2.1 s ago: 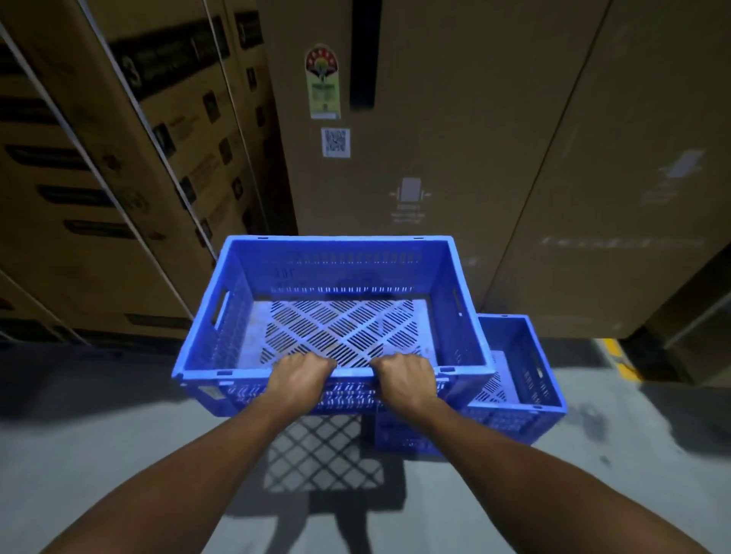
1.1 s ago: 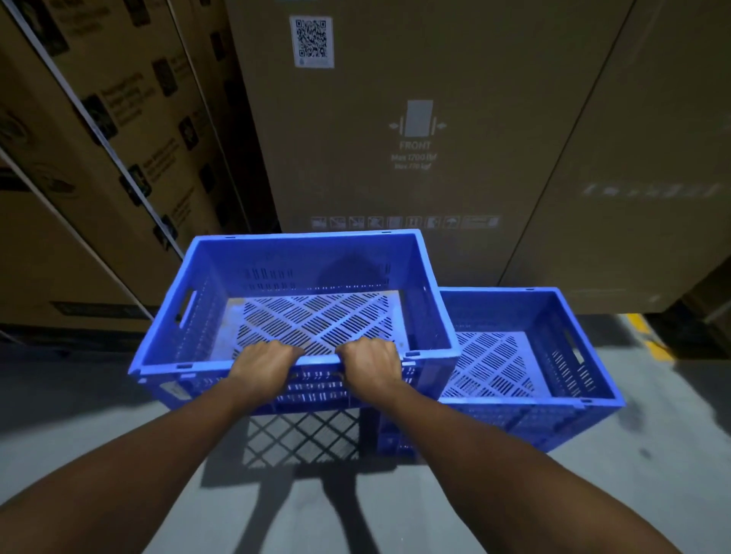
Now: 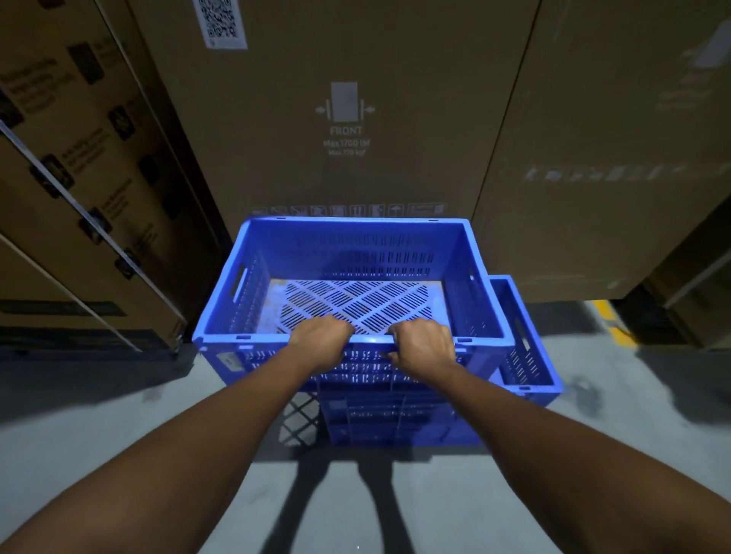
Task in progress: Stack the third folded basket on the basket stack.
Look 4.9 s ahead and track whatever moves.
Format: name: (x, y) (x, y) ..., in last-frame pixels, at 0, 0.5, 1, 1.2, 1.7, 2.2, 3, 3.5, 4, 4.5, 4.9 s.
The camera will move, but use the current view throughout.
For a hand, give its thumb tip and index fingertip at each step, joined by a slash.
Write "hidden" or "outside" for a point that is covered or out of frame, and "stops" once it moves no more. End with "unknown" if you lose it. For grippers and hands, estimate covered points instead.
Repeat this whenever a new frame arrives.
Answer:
blue plastic basket: (356, 299) (409, 297) (443, 299) (441, 299) (434, 308) stops
left hand: (334, 345)/(341, 340) (390, 344)/(400, 344) (429, 346)/(440, 347) (461, 367)/(441, 346) (445, 321)/(412, 283) (438, 319)/(400, 296) unknown
right hand: (385, 350)/(399, 340) (444, 349)/(462, 341) (484, 347)/(501, 341) (477, 353)/(495, 339) (480, 318)/(500, 289) (491, 334)/(508, 297) unknown

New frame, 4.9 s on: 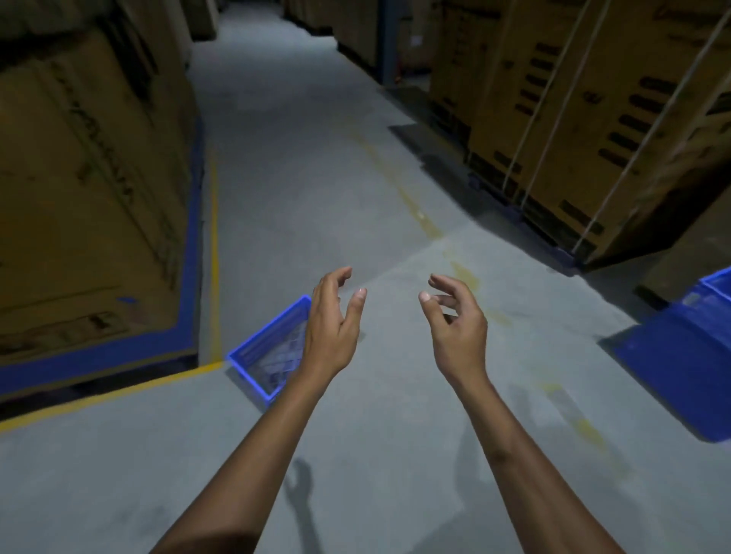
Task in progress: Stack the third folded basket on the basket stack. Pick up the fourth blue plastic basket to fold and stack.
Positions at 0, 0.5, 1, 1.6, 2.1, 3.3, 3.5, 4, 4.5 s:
blue plastic basket: (280, 351) (280, 351) (280, 351) (280, 351) (298, 347) (328, 348) (351, 326) (421, 306) (536, 295)
left hand: (360, 289)/(351, 272) (168, 304)/(165, 289) (214, 295)/(202, 282) (257, 360)/(247, 350) (282, 405)/(273, 387) (292, 314)/(286, 299) (314, 277)/(308, 264) (407, 224)/(403, 207) (535, 254)/(522, 232)
right hand: (424, 294)/(432, 278) (231, 305)/(245, 285) (247, 290)/(262, 270) (267, 368)/(269, 342) (292, 390)/(284, 377) (286, 306)/(299, 294) (337, 290)/(340, 272) (464, 289)/(468, 276) (558, 252)/(561, 237)

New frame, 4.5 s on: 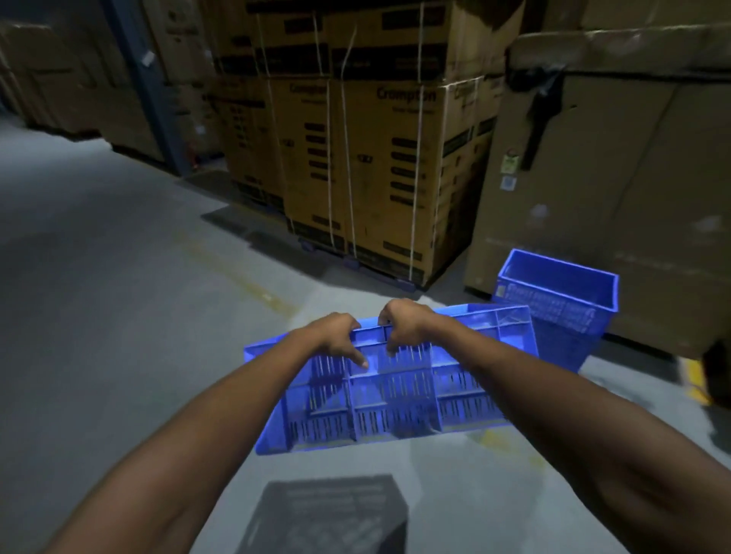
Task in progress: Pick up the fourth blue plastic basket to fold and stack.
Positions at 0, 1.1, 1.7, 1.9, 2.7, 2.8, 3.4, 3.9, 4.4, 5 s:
blue plastic basket: (394, 379) (452, 243) (480, 203) (483, 197) (484, 228) (484, 230) (488, 232) (508, 236) (536, 244) (562, 251)
left hand: (369, 366)/(347, 344) (448, 249)/(448, 238) (476, 216)/(476, 213) (476, 213)/(475, 211) (473, 238)/(474, 240) (472, 240)/(474, 242) (476, 240)/(478, 243) (500, 246)/(501, 248) (527, 255)/(529, 255) (554, 262)/(557, 262)
right hand: (388, 356)/(385, 334) (467, 248)/(477, 242) (495, 216)/(503, 214) (499, 210)/(500, 212) (494, 242)/(494, 243) (493, 244)/(493, 244) (497, 244)/(497, 245) (515, 252)/(522, 252) (546, 260)/(552, 260) (572, 267)/(581, 268)

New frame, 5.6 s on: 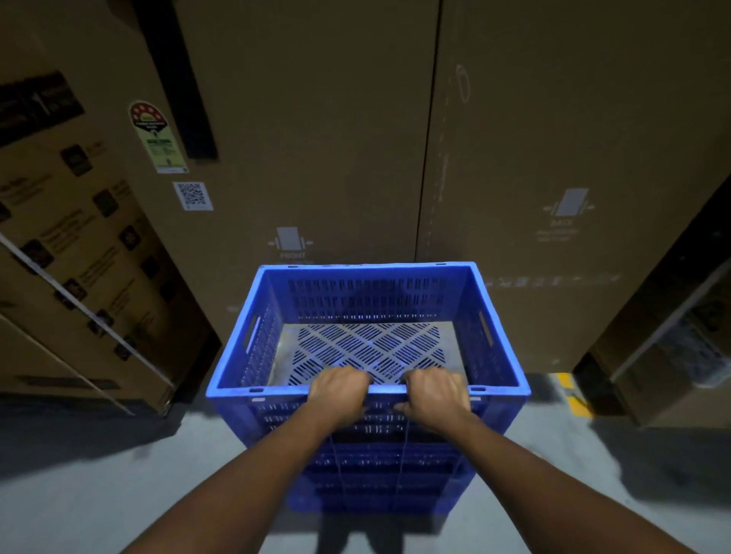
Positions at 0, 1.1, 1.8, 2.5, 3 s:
left hand: (362, 402)/(362, 387) (254, 364)/(249, 331) (258, 362)/(260, 332) (436, 371)/(431, 343) (431, 366)/(429, 341)
right hand: (389, 402)/(410, 386) (255, 368)/(268, 350) (256, 368)/(265, 348) (444, 370)/(448, 366) (444, 363)/(441, 361)

